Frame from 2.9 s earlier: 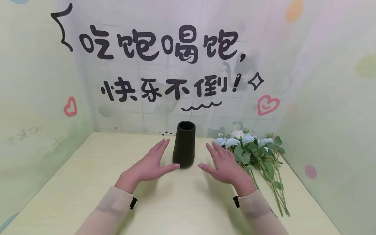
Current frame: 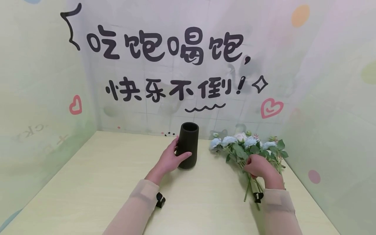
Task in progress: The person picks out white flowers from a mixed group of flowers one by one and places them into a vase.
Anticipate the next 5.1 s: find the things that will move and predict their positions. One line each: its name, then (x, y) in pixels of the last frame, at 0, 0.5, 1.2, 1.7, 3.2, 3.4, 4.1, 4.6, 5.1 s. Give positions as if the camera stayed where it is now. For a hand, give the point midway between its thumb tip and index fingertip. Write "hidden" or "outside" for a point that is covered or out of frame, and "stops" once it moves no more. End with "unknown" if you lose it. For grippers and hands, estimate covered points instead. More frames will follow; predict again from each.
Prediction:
pale blue flower sprig with two blooms: (239, 157) (227, 157) (216, 162) stops
white rose with short stem: (244, 151) (244, 151) (244, 151) (244, 151) (244, 151) (242, 147) (237, 139) (238, 134) (238, 130)
right hand: (243, 169) (228, 164) (217, 169) (215, 172) (244, 166) (243, 164) (236, 152) (234, 149) (235, 145)

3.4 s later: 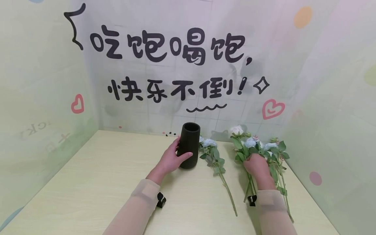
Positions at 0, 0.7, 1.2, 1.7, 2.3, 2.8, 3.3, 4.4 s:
white rose with short stem: (243, 148) (238, 139) (239, 134) (239, 130) (243, 124) (243, 122) (241, 119) (249, 99)
right hand: (243, 165) (237, 153) (235, 150) (236, 145) (236, 139) (234, 136) (232, 134) (223, 108)

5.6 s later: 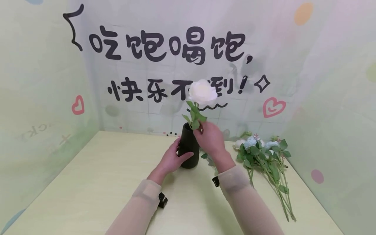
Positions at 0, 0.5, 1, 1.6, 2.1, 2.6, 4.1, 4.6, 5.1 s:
white rose with short stem: (196, 115) (191, 121) (191, 121) (190, 125) stops
pale blue flower sprig with buds: (264, 162) (264, 162) (264, 162) (264, 162) (264, 162) (264, 162) (262, 161) (262, 161) (258, 155)
right hand: (191, 129) (189, 129) (189, 127) (188, 129) (194, 132) (208, 142) (258, 163) (261, 168) (255, 161)

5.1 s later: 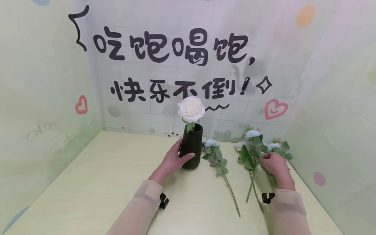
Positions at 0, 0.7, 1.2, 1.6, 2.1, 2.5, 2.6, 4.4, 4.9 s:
pale blue flower sprig with buds: (260, 156) (242, 150) (238, 148) (229, 155) (226, 161) stops
white rose with long stem: hidden (257, 154) (257, 154) (257, 154) (257, 154) (257, 154) (257, 154) hidden (249, 155)
right hand: (257, 162) (236, 153) (231, 149) (222, 157) (221, 163) (231, 157) (233, 158) unknown

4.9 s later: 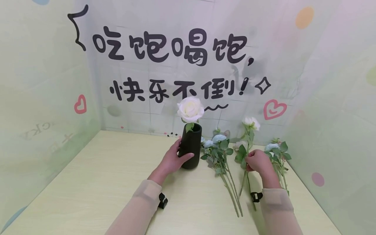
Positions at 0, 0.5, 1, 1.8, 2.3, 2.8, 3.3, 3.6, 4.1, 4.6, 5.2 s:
white rose with long stem: (247, 153) (243, 140) (240, 130) (235, 125) (230, 120) (235, 104) (244, 75) (241, 76) (214, 93) (206, 101) (202, 105)
right hand: (242, 160) (238, 151) (234, 144) (229, 141) (224, 140) (223, 121) (222, 101) (215, 101) (200, 112) (196, 121) (195, 124)

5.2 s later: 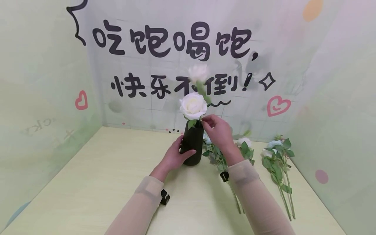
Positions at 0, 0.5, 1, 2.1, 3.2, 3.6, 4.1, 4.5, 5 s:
white rose with long stem: (204, 101) (188, 100) stops
white rose with broad leaves: (248, 155) (248, 155) (248, 155) (248, 155) (248, 155) (250, 163) (251, 164) (255, 157) (254, 147)
right hand: (197, 121) (197, 122) (204, 127) (234, 137) (245, 163) (245, 170) (244, 168) (245, 160) (245, 149)

